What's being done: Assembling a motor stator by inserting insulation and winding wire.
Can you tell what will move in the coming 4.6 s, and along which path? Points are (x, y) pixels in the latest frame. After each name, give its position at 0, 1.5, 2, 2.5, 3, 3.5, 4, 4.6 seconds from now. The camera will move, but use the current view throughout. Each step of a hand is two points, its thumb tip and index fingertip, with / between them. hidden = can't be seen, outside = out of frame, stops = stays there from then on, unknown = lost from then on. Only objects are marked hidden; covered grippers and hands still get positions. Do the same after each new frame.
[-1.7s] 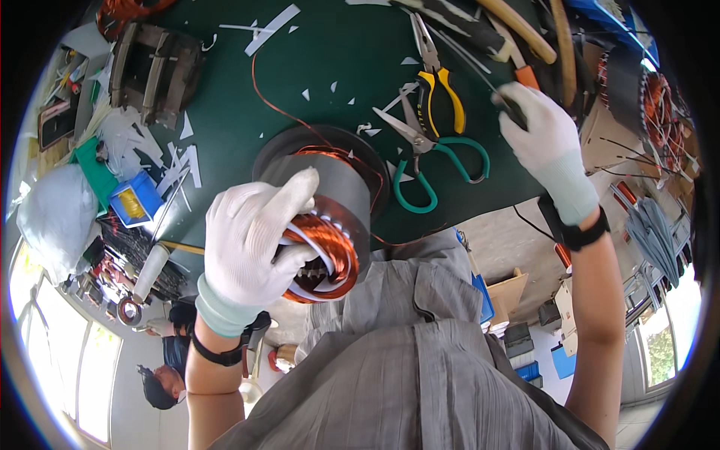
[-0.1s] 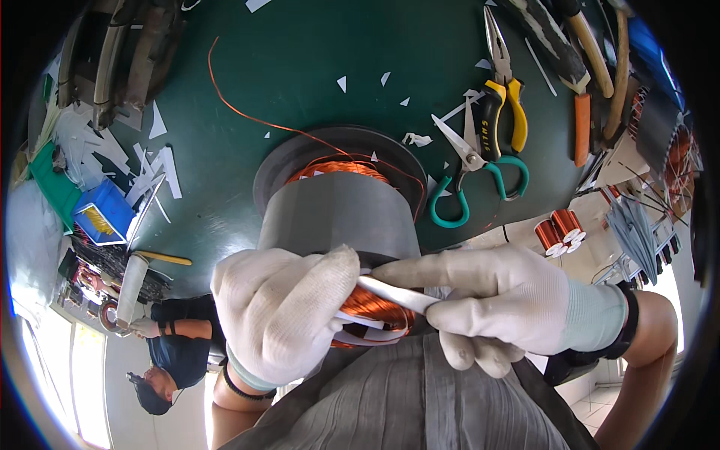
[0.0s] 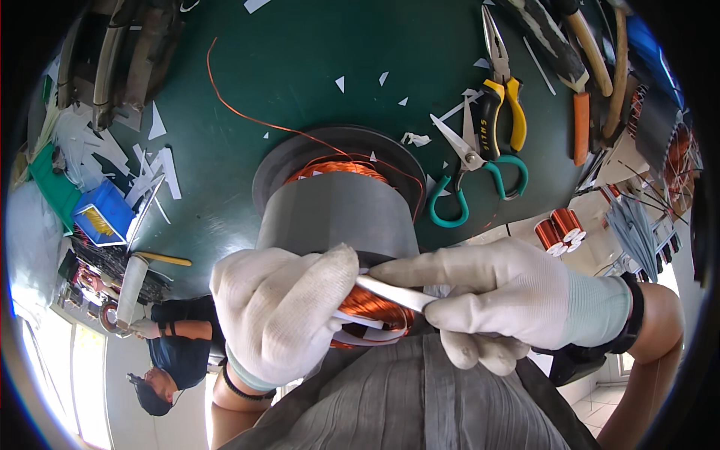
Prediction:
motor stator with copper windings: (339, 242) (336, 239) (340, 237) (340, 247) (348, 242) (343, 249) (333, 260) (347, 249)
flat metal blade tool with dark handle: (422, 301) (425, 308) (425, 316) (407, 291) (465, 270) (468, 266) (455, 290) (446, 280)
left hand: (338, 293)/(342, 254) (326, 315)/(346, 284) (323, 310)/(344, 279) (340, 298)/(356, 254) (330, 297)/(325, 273) (327, 305)/(316, 298) (303, 317)/(297, 341) (325, 299)/(328, 278)
right hand: (432, 307)/(385, 274) (461, 303)/(401, 264) (450, 314)/(386, 282) (456, 299)/(389, 266) (485, 244)/(468, 243) (471, 259)/(458, 243) (456, 283)/(445, 271) (463, 286)/(454, 276)

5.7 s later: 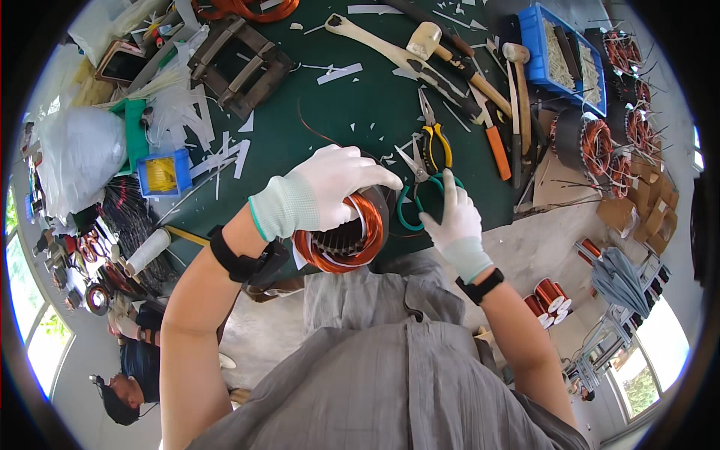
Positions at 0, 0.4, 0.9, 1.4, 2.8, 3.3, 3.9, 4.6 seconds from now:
green-handled scissors: (424, 182) (437, 181) (415, 245) (395, 246) (404, 221) (406, 222) (403, 213) (393, 195)
left hand: (349, 205)/(394, 179) (369, 252)/(352, 207) (380, 245)/(370, 206) (378, 241)/(374, 208) (352, 256)/(371, 235) (351, 256)/(372, 235) (349, 255)/(372, 236) (347, 257)/(371, 244)
right hand: (428, 214)/(449, 170) (449, 211)/(449, 167) (406, 280)/(428, 218) (390, 276)/(415, 229) (391, 244)/(418, 229) (391, 244)/(416, 237) (394, 239)/(418, 214) (386, 216)/(408, 193)

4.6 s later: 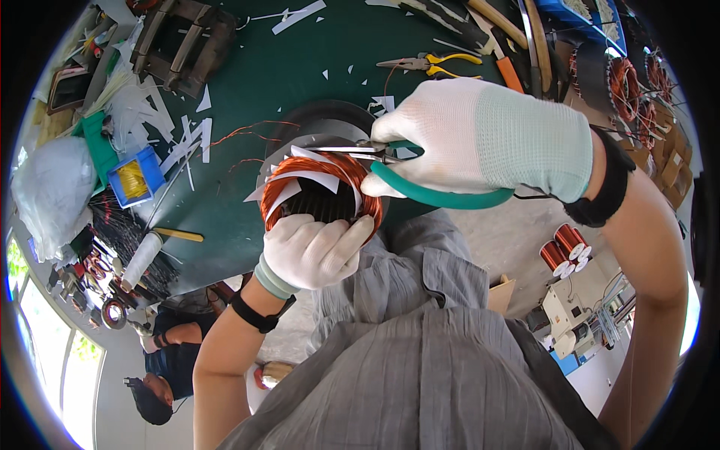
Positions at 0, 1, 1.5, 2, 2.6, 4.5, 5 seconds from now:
motor stator with copper windings: (321, 189) (341, 182) (339, 177) (337, 174) (322, 173) (320, 171) (317, 170)
green-handled scissors: (382, 154) (445, 128) stops
flat metal blade tool with dark handle: (532, 47) (532, 47) (532, 34) (525, 25) (432, 71) (359, 164) (363, 163)
left hand: (341, 235)/(366, 219) (329, 200)/(335, 142) (339, 200)/(337, 141) (343, 190)/(311, 130) (337, 189)/(289, 134) (337, 204)/(311, 144) (338, 201)/(310, 143)
right hand: (376, 184)/(405, 148) (503, 57)/(510, 42) (525, 48)/(521, 40) (523, 63)/(529, 40) (470, 120)/(454, 130) (376, 164)/(365, 175) (375, 169)/(364, 179)

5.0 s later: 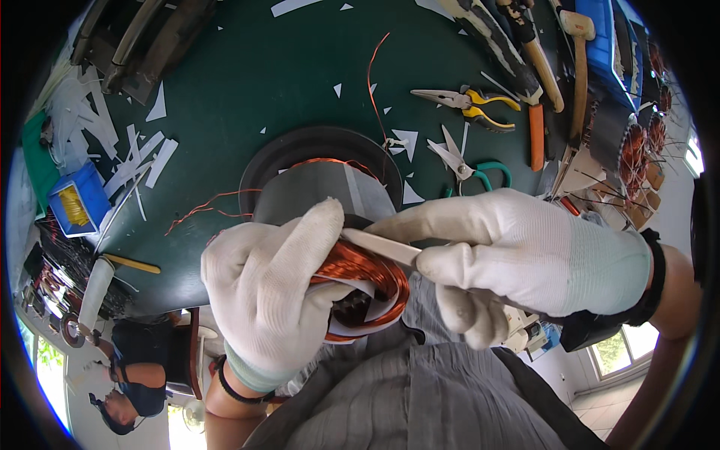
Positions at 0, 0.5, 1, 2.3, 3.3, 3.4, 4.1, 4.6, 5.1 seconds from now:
motor stator with copper windings: (333, 245) (334, 244) (332, 243) (331, 246) (328, 239) (329, 238) (325, 236) stops
left hand: (355, 282)/(329, 209) (358, 284)/(333, 210) (360, 282)/(326, 207) (363, 279)/(320, 195) (330, 281)/(303, 223) (321, 280)/(300, 219) (353, 280)/(297, 227) (371, 295)/(292, 216) (366, 293)/(287, 218)
right hand: (425, 268)/(387, 250) (435, 262)/(393, 247) (437, 264)/(397, 252) (432, 256)/(391, 245) (433, 263)/(386, 237) (430, 262)/(382, 238) (413, 255)/(386, 249) (424, 255)/(395, 249) (431, 252)/(409, 244)

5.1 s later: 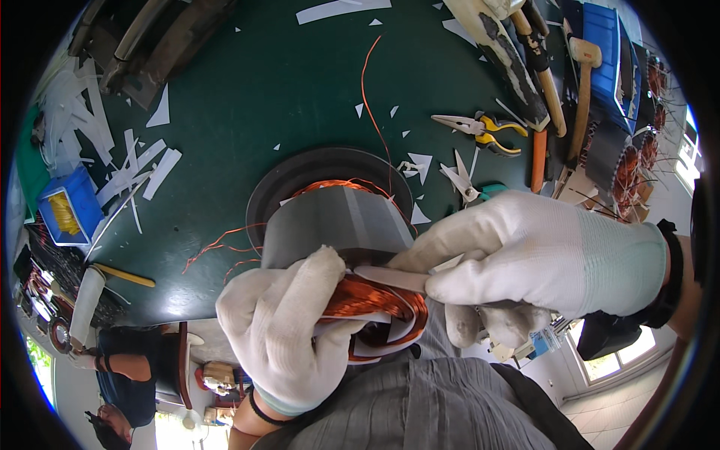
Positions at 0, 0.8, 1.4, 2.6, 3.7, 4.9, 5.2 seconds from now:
motor stator with copper windings: (345, 264) (345, 266) (347, 262) (354, 289) (342, 279) stops
green-handled scissors: (471, 193) (471, 193) (471, 193) (471, 193) (453, 342) (467, 305) (479, 292)
flat metal blade tool with dark handle: (420, 281) (418, 280) (415, 279) (545, 142) stops
left hand: (386, 319)/(313, 249) (385, 310)/(318, 244) (366, 304)/(333, 250) (387, 334)/(408, 316) (391, 299)/(410, 279) (387, 305)/(409, 297) (378, 307)/(403, 297)
right hand: (452, 282)/(424, 270) (456, 261)/(428, 242) (460, 287)/(417, 249) (472, 223)/(478, 172) (420, 358)/(456, 304) (439, 339)/(456, 273) (450, 323)/(455, 276)

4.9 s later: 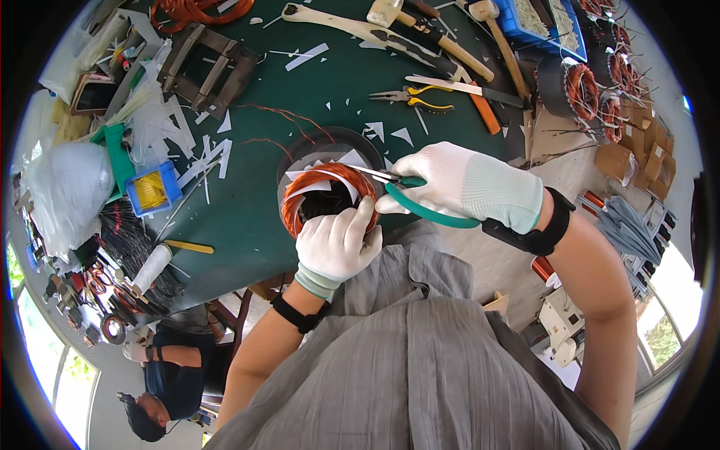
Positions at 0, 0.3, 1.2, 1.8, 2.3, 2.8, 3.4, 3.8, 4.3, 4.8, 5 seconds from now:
green-handled scissors: (396, 183) (413, 183) (402, 186) (401, 189) (394, 180) (395, 185) (393, 184) (396, 215) (384, 193) (399, 190) (403, 196)
left hand: (369, 223)/(369, 198) (364, 228)/(367, 201) (360, 230)/(368, 206) (361, 231)/(370, 212) (359, 233)/(368, 213) (352, 237)/(365, 219) (348, 245)/(368, 225) (373, 229)/(366, 189) (372, 225)/(369, 191) (363, 232)/(373, 207) (359, 235)/(372, 212)
right hand: (379, 206)/(409, 186) (398, 209)/(414, 193) (392, 208)/(407, 188) (388, 208)/(412, 195) (385, 198)/(406, 179) (389, 202)/(407, 184) (389, 200)/(403, 184) (391, 244)/(406, 200) (381, 213)/(407, 190) (388, 208)/(414, 197) (392, 217)/(411, 205)

